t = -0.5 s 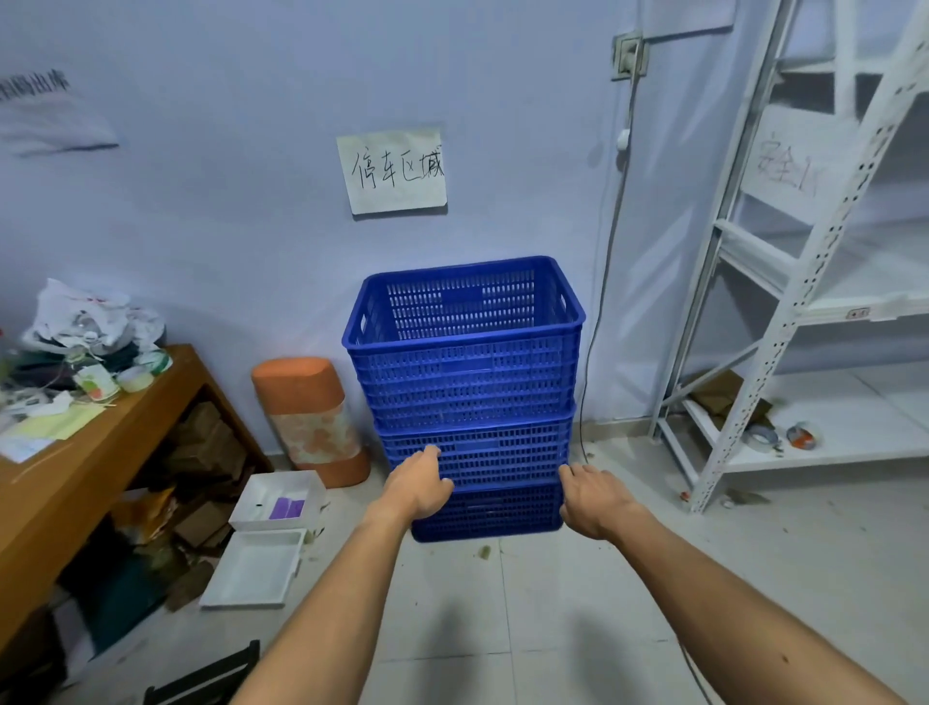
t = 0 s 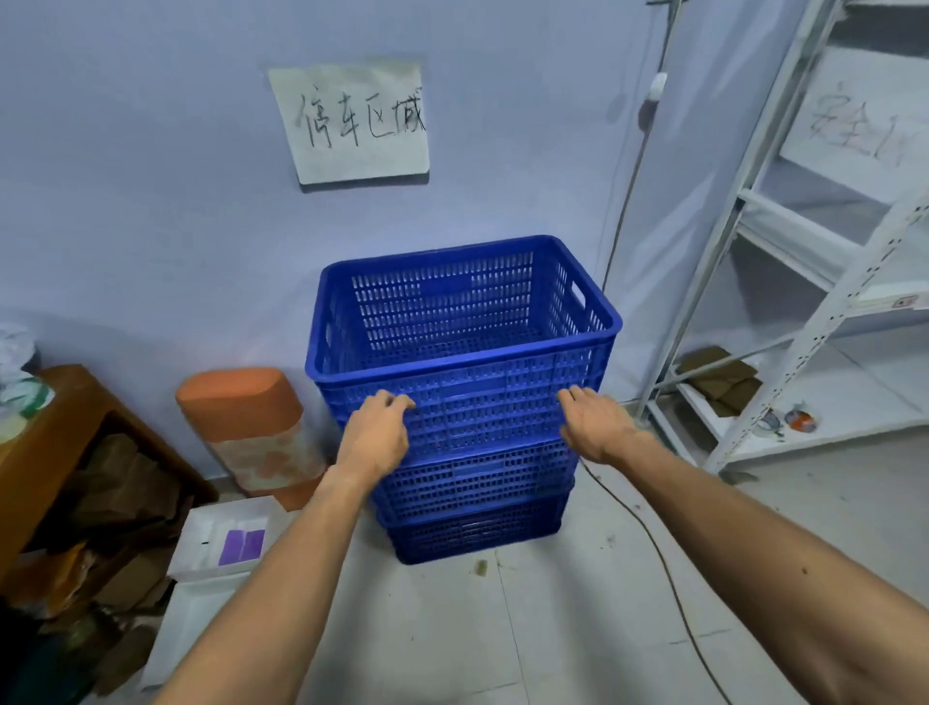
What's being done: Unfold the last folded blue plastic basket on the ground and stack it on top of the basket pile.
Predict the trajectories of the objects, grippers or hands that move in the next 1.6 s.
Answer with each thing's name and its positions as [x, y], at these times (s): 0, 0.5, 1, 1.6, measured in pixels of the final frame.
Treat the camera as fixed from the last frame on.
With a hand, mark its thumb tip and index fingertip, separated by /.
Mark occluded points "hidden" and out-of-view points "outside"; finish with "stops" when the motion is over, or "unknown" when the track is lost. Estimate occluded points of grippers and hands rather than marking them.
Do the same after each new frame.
left hand: [397, 418]/[407, 399] [381, 388]/[385, 364] [380, 388]/[384, 373] [390, 396]/[383, 353]
right hand: [564, 419]/[564, 403] [539, 357]/[539, 337] [521, 358]/[534, 350] [529, 366]/[535, 336]

